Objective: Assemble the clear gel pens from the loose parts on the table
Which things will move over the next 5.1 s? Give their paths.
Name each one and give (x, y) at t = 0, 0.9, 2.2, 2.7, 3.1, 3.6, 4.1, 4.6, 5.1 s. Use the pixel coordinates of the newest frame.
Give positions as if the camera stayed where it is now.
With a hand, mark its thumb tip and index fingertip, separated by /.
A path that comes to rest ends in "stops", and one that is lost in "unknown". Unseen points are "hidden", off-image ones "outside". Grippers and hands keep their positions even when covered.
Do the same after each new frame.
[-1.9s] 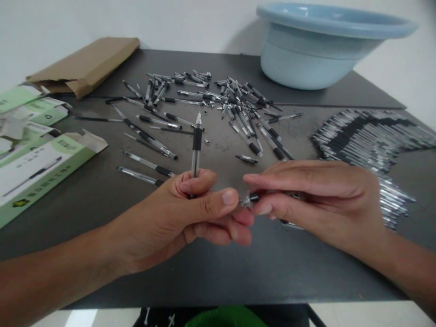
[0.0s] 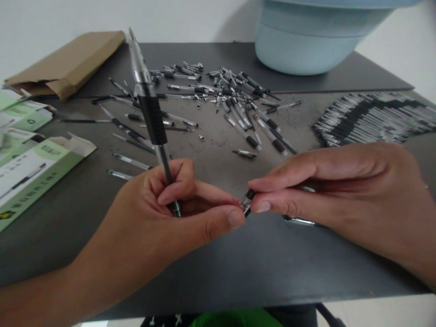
clear gel pen with black grip: (157, 132) (159, 125) (178, 129) (177, 128) (177, 128) (170, 127) (175, 127) (174, 131) (155, 134)
clear pen cap: (245, 205) (241, 205) (240, 211) (243, 209) (241, 209) (242, 210) (242, 214) (239, 216) (247, 235)
black pen cap clip: (249, 199) (245, 199) (244, 207) (247, 206) (244, 206) (245, 206) (244, 212) (242, 214) (249, 234)
left hand: (243, 216)/(171, 210) (225, 218)/(167, 208) (232, 214)/(177, 205) (228, 212)/(170, 206) (208, 225)/(163, 213) (226, 216)/(164, 222) (199, 220)/(151, 228) (225, 223)/(174, 239) (228, 228)/(171, 248)
right hand: (252, 210)/(253, 190) (256, 228)/(251, 208) (258, 231)/(244, 209) (259, 221)/(240, 215) (247, 236)/(238, 215) (253, 228)/(244, 209) (249, 234)/(241, 219) (248, 243)/(238, 219) (260, 252)/(239, 236)

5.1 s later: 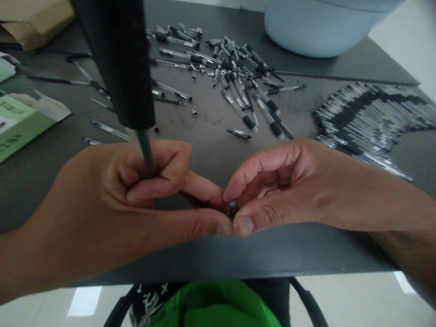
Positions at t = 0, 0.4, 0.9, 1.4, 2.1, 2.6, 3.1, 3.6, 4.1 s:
clear gel pen with black grip: (126, 82) (171, 105) (176, 115) (137, 74) (123, 65) (122, 74) (108, 79) (104, 70) (121, 97)
clear pen cap: (231, 211) (218, 216) (217, 234) (217, 201) (232, 196) (227, 171) (221, 165) (220, 162) (228, 182)
black pen cap clip: (234, 209) (229, 216) (229, 237) (217, 204) (233, 191) (224, 166) (218, 162) (218, 156) (227, 174)
left hand: (212, 204)/(144, 219) (228, 198)/(166, 171) (232, 229)/(166, 184) (225, 196)/(148, 177) (220, 207)/(138, 194) (218, 176)/(138, 185) (222, 173)/(141, 192) (224, 169)/(141, 186) (237, 199)/(146, 206)
right hand: (242, 227)/(222, 210) (246, 225)/(213, 212) (250, 228)/(228, 222) (243, 205)/(227, 193) (251, 209)/(247, 215) (239, 245)/(232, 171) (229, 197)/(220, 152) unknown

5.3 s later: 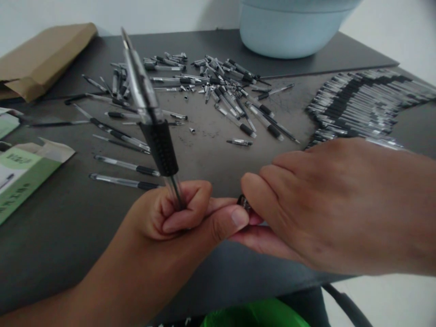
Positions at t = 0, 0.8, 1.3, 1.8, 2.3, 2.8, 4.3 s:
clear gel pen with black grip: (161, 145) (179, 144) (150, 155) (150, 144) (154, 136) (154, 135) (170, 139)
clear pen cap: (245, 205) (246, 209) (252, 217) (256, 223) (256, 213) (258, 221) (258, 238)
black pen cap clip: (242, 200) (243, 204) (251, 201) (256, 203) (260, 205) (266, 215) (267, 236)
left hand: (249, 224)/(175, 236) (251, 223)/(183, 237) (258, 216)/(177, 240) (264, 219)/(178, 236) (263, 225)/(174, 225) (256, 224)/(180, 228) (256, 237)/(181, 245)
right hand: (240, 228)/(278, 215) (238, 233)/(276, 219) (248, 254)/(289, 205) (274, 217)/(239, 183) (279, 219)/(256, 208) (280, 238)/(278, 234) (281, 254)/(264, 241)

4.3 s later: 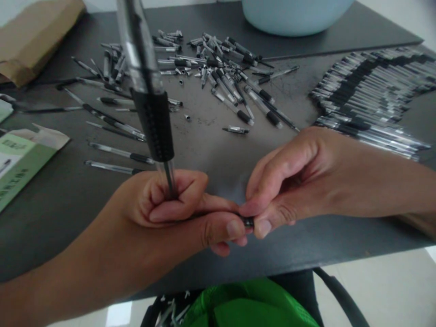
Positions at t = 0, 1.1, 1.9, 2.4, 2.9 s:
clear gel pen with black grip: (153, 123) (158, 122) (88, 74) (72, 80) (49, 73)
clear pen cap: (243, 224) (226, 203) (189, 126) (177, 122) (185, 122)
black pen cap clip: (249, 222) (237, 179) (266, 71) (182, 68) (96, 71)
left hand: (242, 223)/(166, 229) (234, 189)/(167, 201) (200, 132)/(134, 153) (186, 124)/(131, 157) (185, 123)/(129, 161)
right hand: (264, 240)/(248, 227) (248, 197)/(237, 186) (276, 84)/(267, 87) (209, 81)/(194, 84) (201, 126)/(191, 112)

